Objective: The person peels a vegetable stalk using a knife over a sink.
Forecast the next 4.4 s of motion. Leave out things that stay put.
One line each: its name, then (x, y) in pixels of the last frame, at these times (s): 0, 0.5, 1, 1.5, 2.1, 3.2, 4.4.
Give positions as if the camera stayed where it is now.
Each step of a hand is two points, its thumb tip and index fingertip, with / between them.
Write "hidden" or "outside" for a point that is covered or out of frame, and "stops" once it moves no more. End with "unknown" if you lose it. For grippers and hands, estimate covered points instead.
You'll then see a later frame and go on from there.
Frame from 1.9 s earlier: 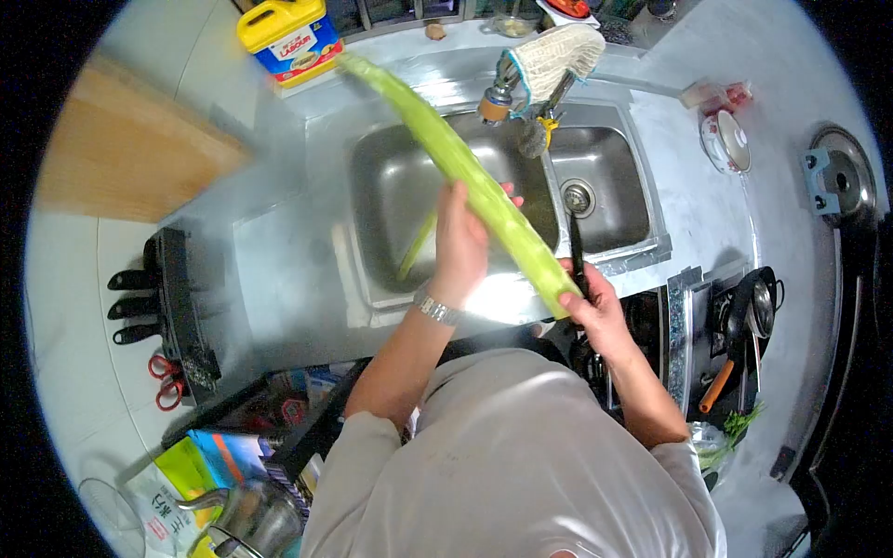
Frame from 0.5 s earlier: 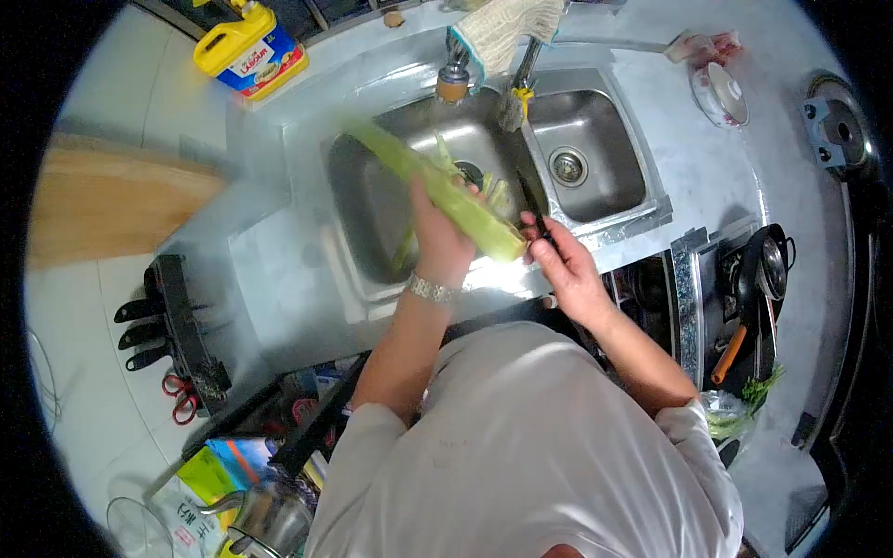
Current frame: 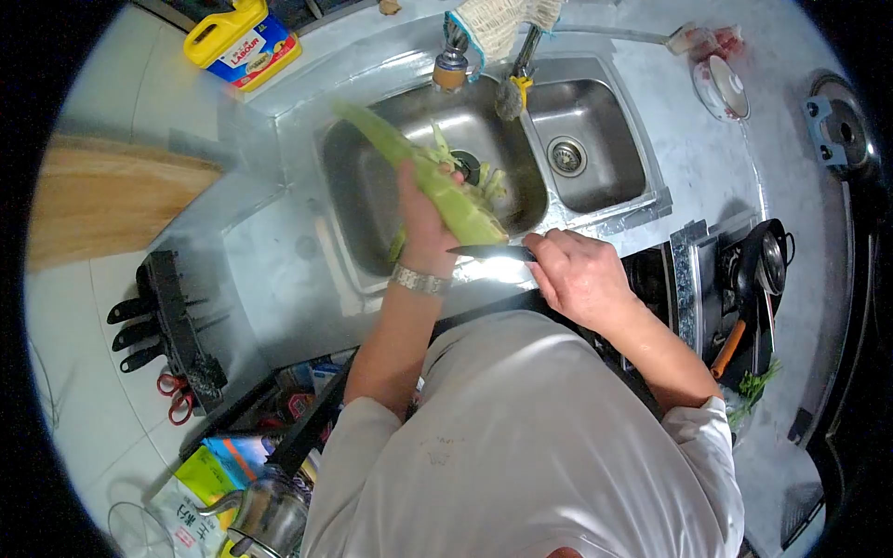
long green vegetable stalk: (427, 173) (421, 173) (414, 175) (408, 173) (401, 171) stops
small black knife: (511, 252) (504, 249) (481, 243) (469, 238) (469, 240) (460, 230) (436, 203)
left hand: (403, 158)/(433, 163) (394, 157)/(426, 161) (390, 156)/(421, 160) (383, 157)/(413, 160) (376, 155)/(407, 159) (370, 155)/(402, 161) (378, 164)/(410, 165)
right hand: (537, 265)/(535, 244) (537, 258)/(532, 239) (528, 257)/(517, 238) (514, 246)/(503, 232) (501, 250)/(503, 242) (495, 239)/(493, 230) (471, 221)/(468, 210)

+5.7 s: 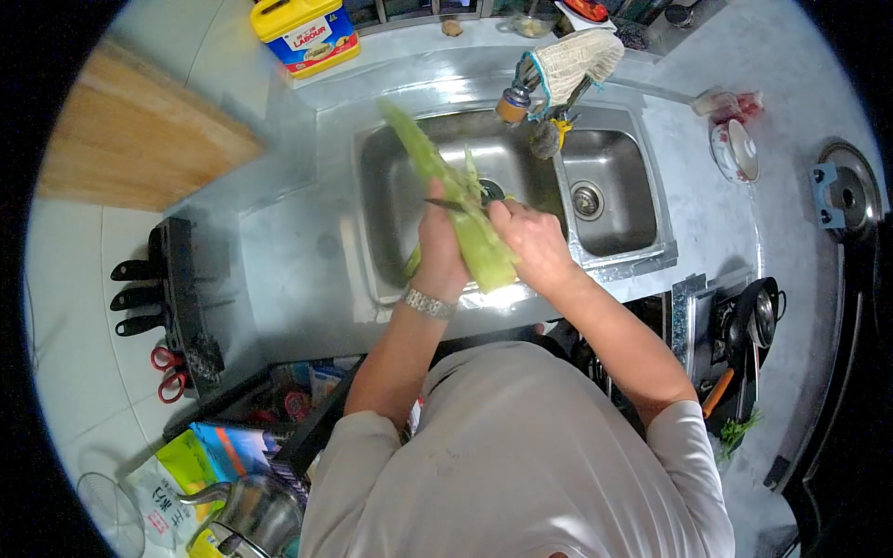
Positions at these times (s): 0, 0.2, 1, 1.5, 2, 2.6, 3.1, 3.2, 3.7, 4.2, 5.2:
long green vegetable stalk: (449, 190) (450, 186) (434, 196) (431, 199) (427, 197) (422, 194) (437, 202) (437, 201) (439, 205) (423, 209) (432, 212)
small black knife: (470, 209) (471, 203) (449, 216) (442, 207) (439, 193) (441, 196) (444, 180) (444, 179) (437, 168) (433, 170) (429, 164)
left hand: (431, 182)/(463, 184) (434, 179)/(464, 181) (464, 239)/(471, 216) (462, 229)/(458, 211) (462, 228)/(458, 205) (461, 228)/(452, 208) (468, 237)/(459, 206) (473, 238)/(464, 205) (480, 243)/(466, 207) (471, 250)/(456, 219) (480, 263)/(457, 225)
right hand: (497, 233)/(502, 220) (497, 228)/(502, 214) (483, 230)/(487, 219) (477, 224)/(483, 211) (470, 211)/(474, 200) (472, 211)/(475, 201) (472, 197)/(474, 184) (473, 197)/(475, 185) (462, 182)/(462, 174) (444, 191)/(445, 186) (447, 183)/(451, 169)

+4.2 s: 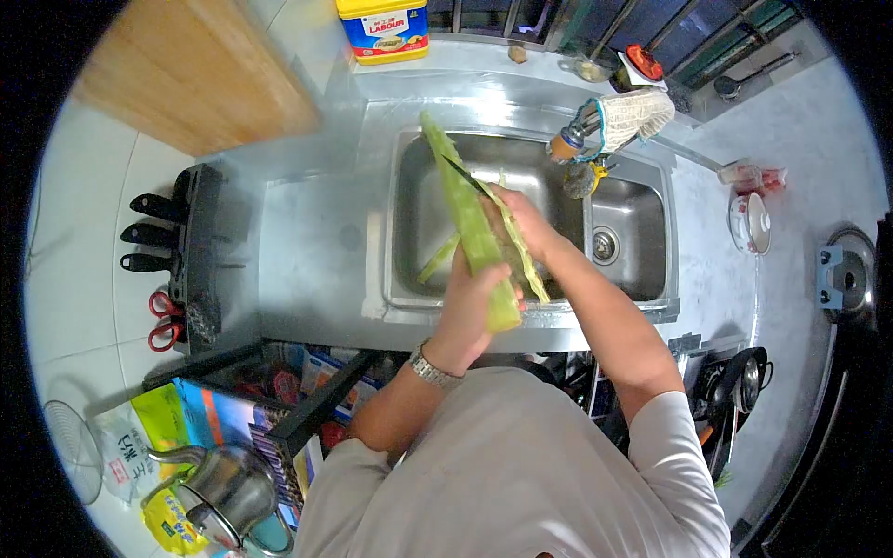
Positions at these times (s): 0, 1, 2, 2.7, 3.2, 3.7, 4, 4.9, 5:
long green vegetable stalk: (470, 220) (476, 226) (473, 230) (482, 233) (485, 228) (489, 228) (486, 230) (495, 224) (495, 225)
small black knife: (479, 186) (475, 179) (514, 189) (506, 217) (510, 214) (543, 217) (528, 229) (499, 242) (499, 237)
left hand: (508, 269)/(497, 237) (513, 282)/(495, 243) (507, 296)/(490, 260) (500, 274)/(503, 264) (473, 244)/(498, 245) (485, 216)/(504, 220) (467, 221)/(497, 232) (474, 227)/(514, 247) (473, 228)/(514, 248)
right hand: (485, 209)/(486, 204) (488, 202)/(494, 188) (507, 200)/(507, 211) (496, 236)/(491, 237) (497, 231)/(497, 226) (541, 234)/(532, 238) (536, 235)/(538, 232) (527, 256)/(532, 243) (527, 253)/(532, 242)

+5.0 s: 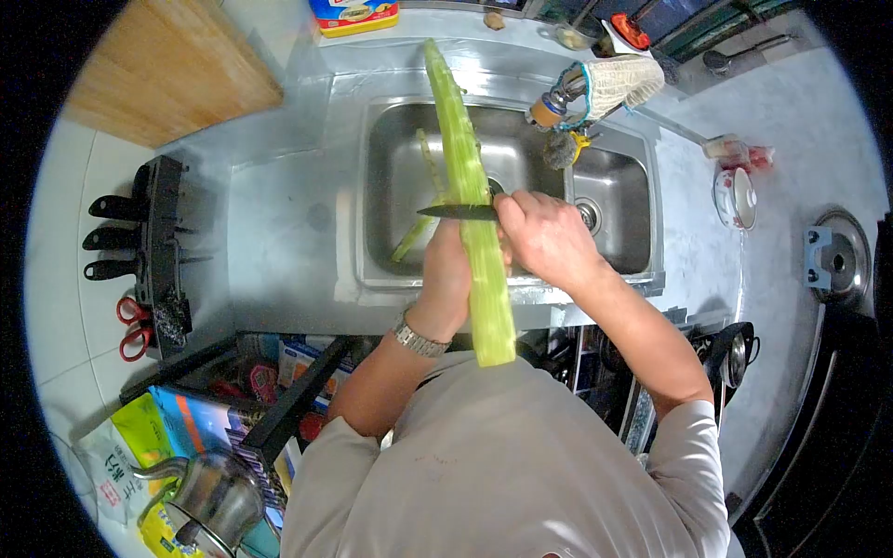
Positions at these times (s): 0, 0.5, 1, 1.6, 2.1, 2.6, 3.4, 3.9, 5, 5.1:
long green vegetable stalk: (472, 198) (476, 204) (477, 204) (485, 205) stops
small black knife: (476, 212) (481, 194) (482, 175) (510, 161) (485, 187) (506, 165) (489, 187) (485, 185) (479, 144) (478, 144)
left hand: (447, 203)/(493, 222) (452, 204)/(495, 226) (452, 201)/(492, 212) (464, 207)/(504, 221) (462, 203)/(502, 220) (460, 208)/(499, 222) (460, 208)/(500, 223) stops
right hand: (507, 228)/(512, 217) (512, 212)/(518, 203) (514, 196)/(517, 189) (510, 189)/(515, 199) (513, 208)/(521, 195) (533, 193)/(535, 182) (520, 207)/(525, 199) (518, 208)/(522, 195) (512, 170)/(515, 161) (510, 169)/(513, 160)

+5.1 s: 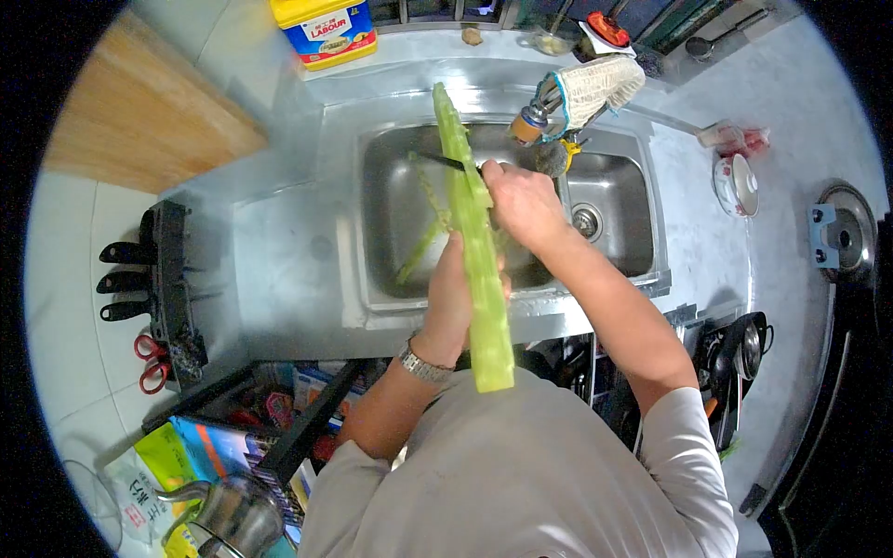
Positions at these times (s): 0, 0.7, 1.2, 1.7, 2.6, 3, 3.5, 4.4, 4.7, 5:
long green vegetable stalk: (476, 234) (461, 245) (464, 242) (467, 238) (465, 241) (447, 240) (441, 236) (446, 230) stops
small black knife: (463, 166) (441, 154) (446, 157) (457, 156) (446, 134) (437, 145) (434, 152) (432, 138) (433, 135) (432, 129)
left hand: (455, 231)/(493, 241) (439, 237)/(479, 249) (452, 239)/(480, 248) (442, 232)/(484, 242) (465, 245)/(479, 250) (427, 246)/(462, 259) (423, 252)/(455, 263) (430, 245)/(462, 256) (429, 249)/(462, 260) (451, 257)/(461, 257)
right hand: (497, 188)/(499, 179) (471, 172)/(475, 165) (479, 176)/(482, 170) (487, 179)/(489, 172) (474, 155)/(475, 149) (464, 161)/(465, 156) (458, 164)/(460, 160) (457, 149)/(458, 146) (455, 146)/(457, 144) (455, 142)/(456, 139)

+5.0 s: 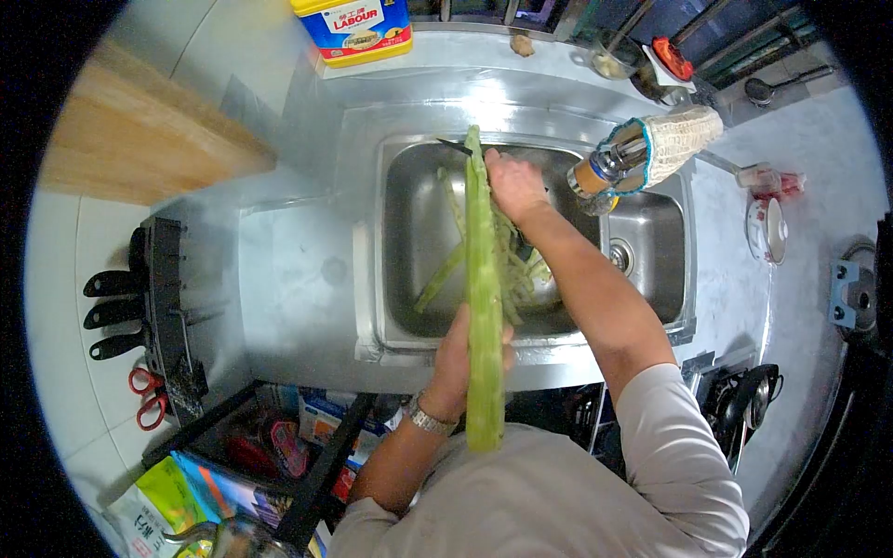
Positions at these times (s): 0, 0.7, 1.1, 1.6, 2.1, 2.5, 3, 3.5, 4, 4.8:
long green vegetable stalk: (483, 283) (478, 277) (470, 275) (469, 275) (467, 280) (493, 277) (513, 274) (515, 282) (516, 274) (525, 264)
small black knife: (470, 151) (471, 139) (486, 133) (489, 183) (546, 211) (548, 305) (548, 336) (557, 356) (563, 356) (581, 350)
left hand: (488, 318)/(499, 317) (453, 307)/(493, 329) (443, 310)/(482, 337) (450, 312)/(478, 330) (443, 308)/(479, 328) (491, 298)/(511, 309) (508, 294)/(521, 291) (502, 277)/(533, 287) (502, 280)/(541, 281) (542, 305)/(545, 279)
right hand: (495, 169)/(496, 165) (495, 159)/(494, 153) (504, 152)/(503, 148) (477, 189)/(476, 199) (536, 228)/(547, 224) (535, 328)/(532, 319) (528, 364)/(543, 325) (528, 379)/(551, 327) (542, 382)/(546, 349) (570, 378)/(556, 361)

